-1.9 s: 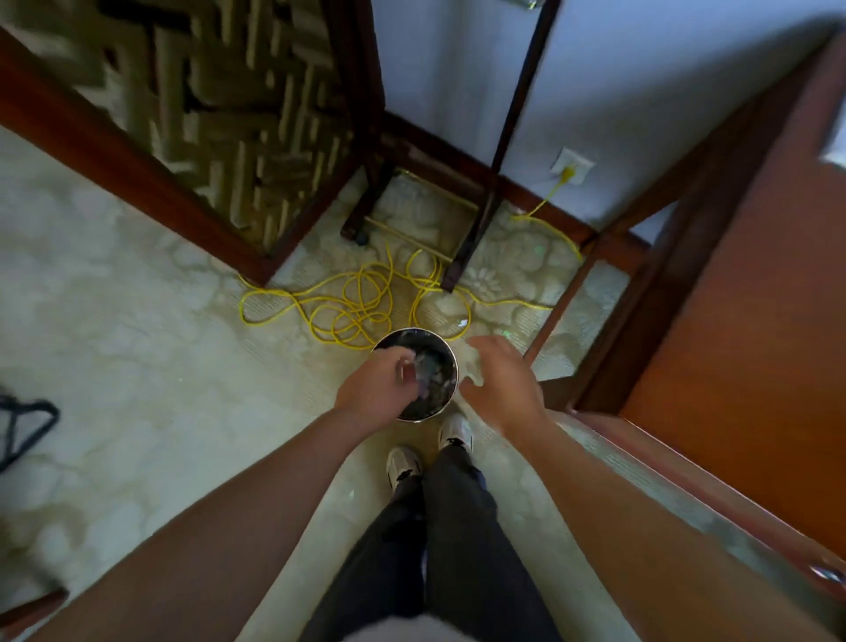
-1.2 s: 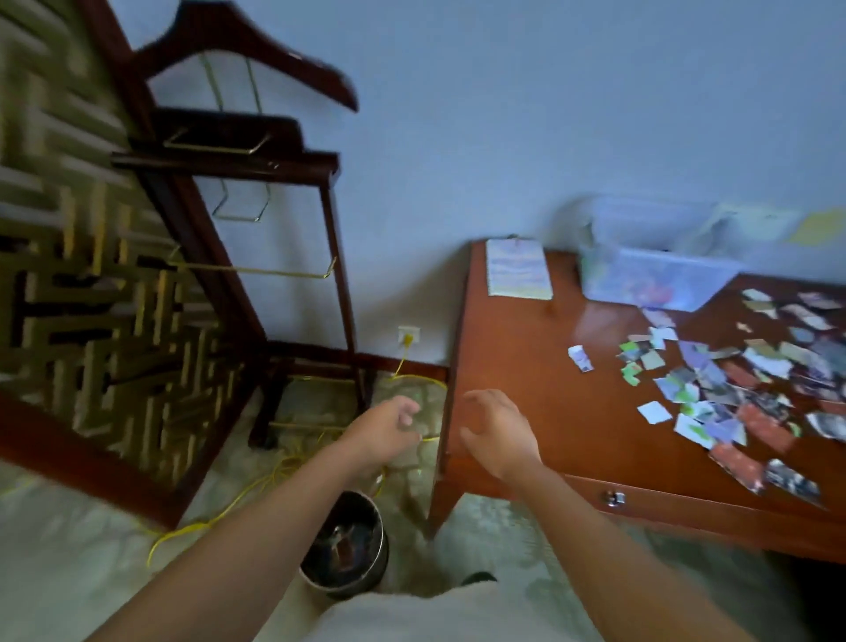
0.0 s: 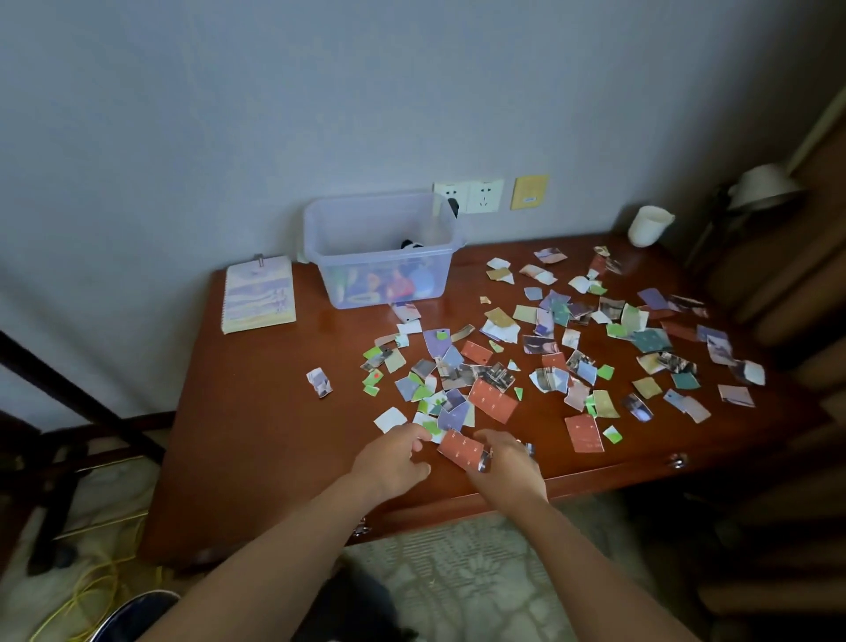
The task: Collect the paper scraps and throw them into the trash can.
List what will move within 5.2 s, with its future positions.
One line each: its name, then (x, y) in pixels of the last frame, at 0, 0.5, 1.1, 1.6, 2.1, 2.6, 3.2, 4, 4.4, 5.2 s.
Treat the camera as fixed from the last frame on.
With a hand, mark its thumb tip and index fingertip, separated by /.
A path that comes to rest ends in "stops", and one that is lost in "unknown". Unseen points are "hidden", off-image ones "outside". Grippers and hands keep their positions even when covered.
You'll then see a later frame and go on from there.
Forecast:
bunch of white and lilac paper scraps: (439, 420) (439, 420) (436, 426) (448, 441) (458, 450) (456, 422) (455, 407) (452, 407) (454, 411) (456, 419)
bunch of red and dark paper scraps: (464, 451) (464, 451) (470, 409) (500, 423) (505, 443) (488, 419) (489, 383) (483, 386) (479, 391) (479, 404)
left hand: (429, 463)/(431, 436) (434, 426)/(441, 406) (428, 429)/(429, 413) (443, 448)/(436, 424) (457, 451)/(445, 440) (452, 422)/(457, 418) (438, 398)/(454, 397) (458, 410)/(440, 385) (453, 411)/(447, 389) (456, 426)/(447, 394)
right hand: (469, 464)/(474, 436) (453, 437)/(462, 426) (453, 409)/(461, 407) (489, 429)/(489, 421) (502, 448)/(500, 421) (485, 414)/(477, 406) (478, 389)/(478, 381) (482, 391)/(479, 391) (487, 395)/(474, 383) (483, 414)/(486, 385)

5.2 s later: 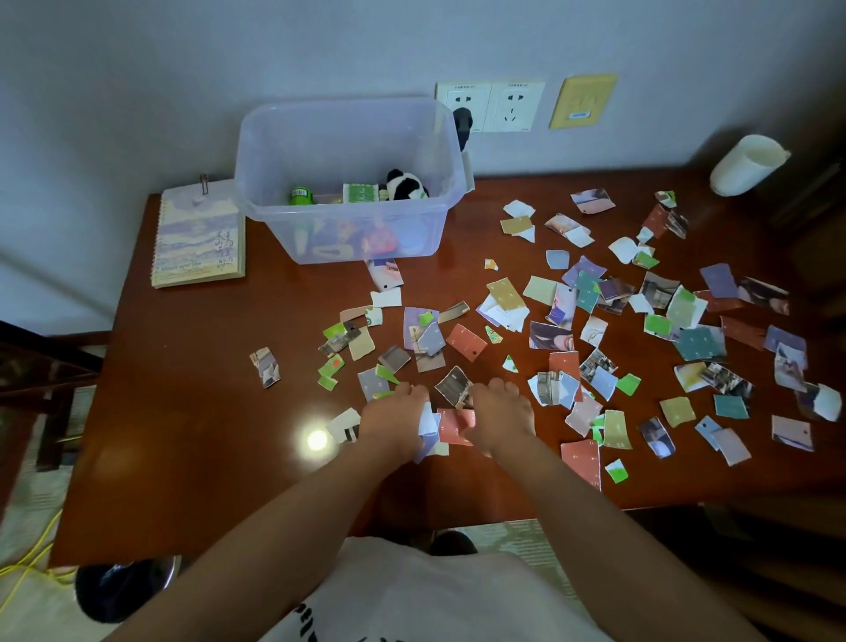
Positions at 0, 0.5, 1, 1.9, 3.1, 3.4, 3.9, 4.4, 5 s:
bunch of white and lilac paper scraps: (427, 429) (421, 418) (326, 442) outside (62, 586) (119, 563) hidden hidden hidden
bunch of red and dark paper scraps: (456, 418) (459, 398) (376, 407) outside (91, 559) (135, 548) hidden hidden hidden
left hand: (424, 441)/(420, 398) (417, 421)/(407, 408) (327, 448)/(320, 448) outside (64, 581)/(58, 590) (119, 556)/(118, 563) (131, 557)/(126, 554) outside/(2, 591) outside
right hand: (460, 429)/(471, 389) (468, 413)/(461, 387) (387, 421)/(377, 408) outside (88, 569)/(98, 562) (133, 553)/(142, 551) (145, 548)/(144, 536) (23, 580)/(33, 554) outside

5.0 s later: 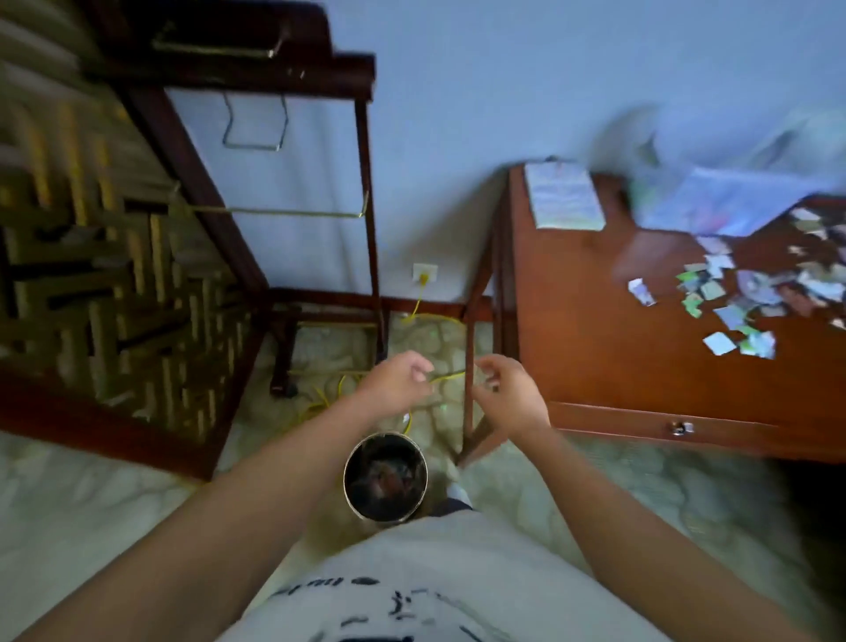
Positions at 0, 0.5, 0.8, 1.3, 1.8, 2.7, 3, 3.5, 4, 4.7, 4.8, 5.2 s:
bunch of white, grey and green paper scraps: (719, 344) (719, 344) (719, 344) (719, 344) (719, 344) (724, 338) (725, 340) (728, 342) (728, 350) (727, 314) stops
bunch of green and purple paper scraps: (757, 344) (757, 344) (757, 344) (757, 344) (757, 344) (748, 336) (756, 338) (767, 358) (758, 361) (766, 300) (752, 296) (737, 314)
left hand: (430, 389)/(433, 375) (577, 348)/(576, 332) (690, 348)/(688, 332) (801, 364)/(794, 348) (746, 339)/(736, 322) (722, 333)/(718, 325) (730, 340)/(715, 324) (731, 346)/(725, 330) (735, 351)/(733, 347) (737, 316)/(737, 315) (745, 320)/(730, 310) (746, 331)/(725, 311)
right hand: (476, 384)/(476, 361) (623, 348)/(633, 325) (746, 355)/(751, 329) outside (772, 349)/(779, 324) (744, 338)/(747, 326) (756, 332)/(747, 318) (763, 347)/(772, 350) (760, 362)/(766, 358) (758, 297)/(769, 294) (753, 293)/(757, 289) (740, 316)/(728, 307)

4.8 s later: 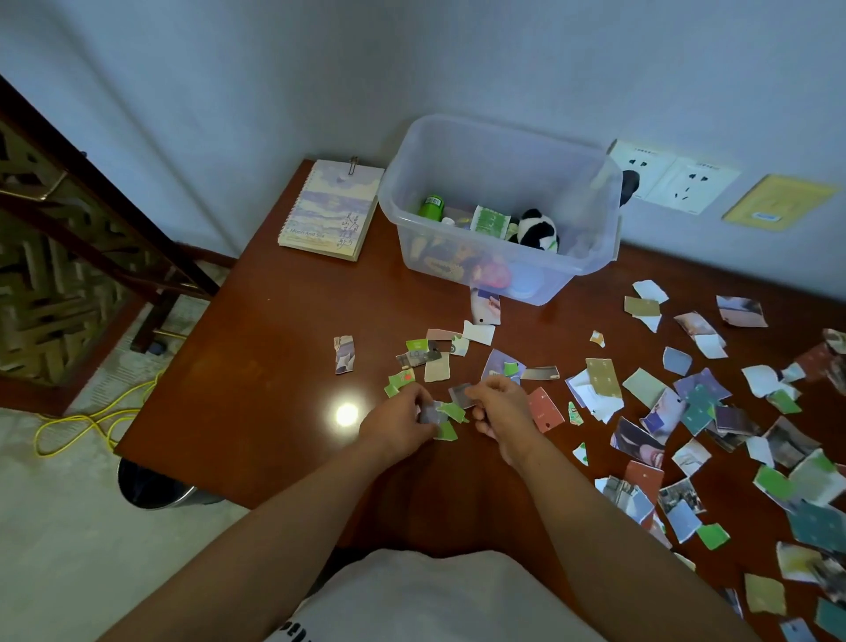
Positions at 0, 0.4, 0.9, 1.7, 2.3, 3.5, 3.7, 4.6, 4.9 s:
bunch of white, grey and green paper scraps: (427, 413) (431, 419) (433, 423) (401, 378) (403, 386) (435, 360) (435, 366) (423, 370) (438, 414)
bunch of green and purple paper scraps: (468, 397) (454, 413) (458, 408) (473, 389) (468, 390) (484, 378) (484, 376) (495, 417) (486, 415)
left hand: (439, 426)/(431, 407) (441, 439)/(434, 405) (440, 426)/(436, 410) (405, 359)/(410, 382) (407, 390)/(393, 383) (443, 370)/(438, 341) (443, 371)/(433, 352) (437, 371)/(436, 381) (445, 426)/(437, 399)
right hand: (469, 393)/(474, 390) (451, 417)/(445, 401) (452, 416)/(451, 412) (472, 377)/(475, 382) (459, 398)/(475, 391) (474, 383)/(501, 363) (474, 374)/(493, 371) (506, 394)/(496, 382) (475, 403)/(489, 403)

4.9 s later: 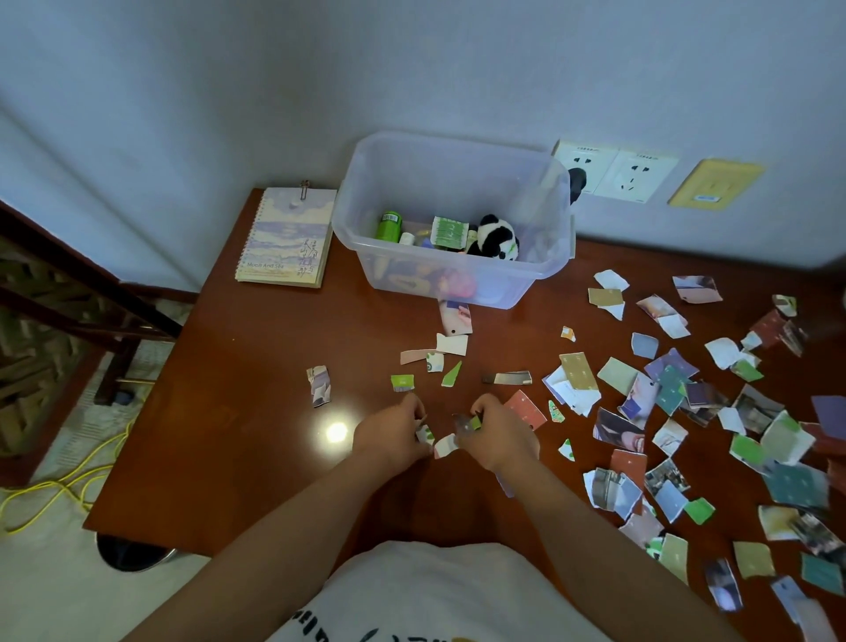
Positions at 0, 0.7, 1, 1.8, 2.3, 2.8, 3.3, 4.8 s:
bunch of white, grey and green paper scraps: (423, 432) (442, 444) (449, 444) (348, 456) (97, 540) outside (79, 548) hidden
bunch of green and purple paper scraps: (471, 425) (470, 437) (477, 437) (404, 440) (165, 500) outside (115, 512) hidden
left hand: (431, 443)/(419, 416) (446, 445)/(438, 438) (447, 442)/(443, 427) (356, 455)/(350, 466) (122, 538)/(98, 560) outside (91, 542)/(85, 550) (21, 561)/(36, 549)
right hand: (458, 416)/(471, 412) (465, 433)/(475, 428) (466, 442)/(474, 432) (400, 455)/(404, 449) (169, 516)/(162, 513) outside (109, 518)/(106, 514) (52, 533)/(56, 519)

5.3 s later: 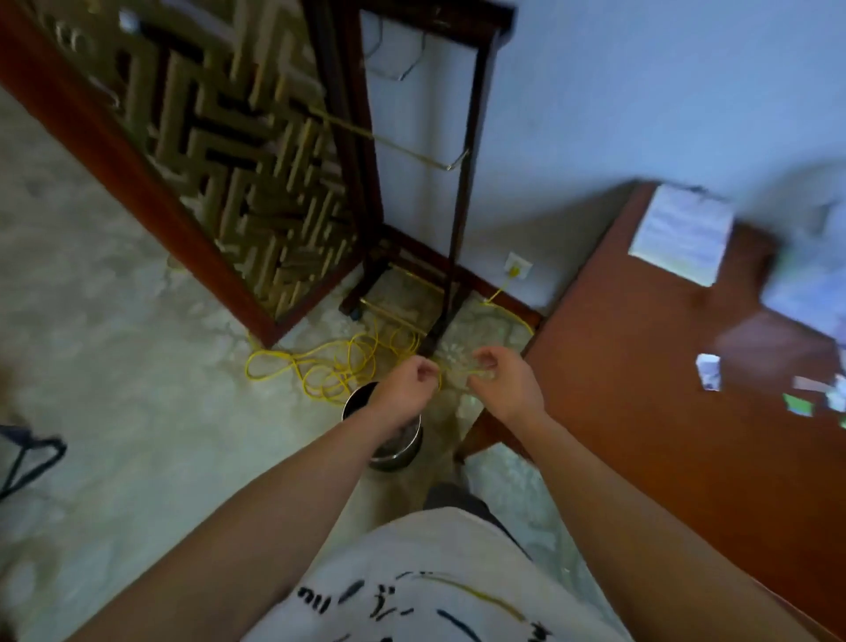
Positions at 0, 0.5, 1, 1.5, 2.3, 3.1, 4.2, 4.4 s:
small green paper scrap: (798, 405) (798, 405) (798, 405) (798, 404) hidden hidden hidden outside
left hand: (437, 376)/(441, 373) (618, 365)/(630, 364) (754, 382)/(762, 375) (724, 379)/(718, 356) (771, 371)/(773, 365) (828, 384)/(816, 371) (820, 380)/(817, 389) (825, 384)/(834, 392)
right hand: (469, 375)/(472, 354) (673, 394)/(674, 372) (823, 406)/(818, 385) (799, 406)/(799, 391) (782, 411)/(792, 413) outside outside outside

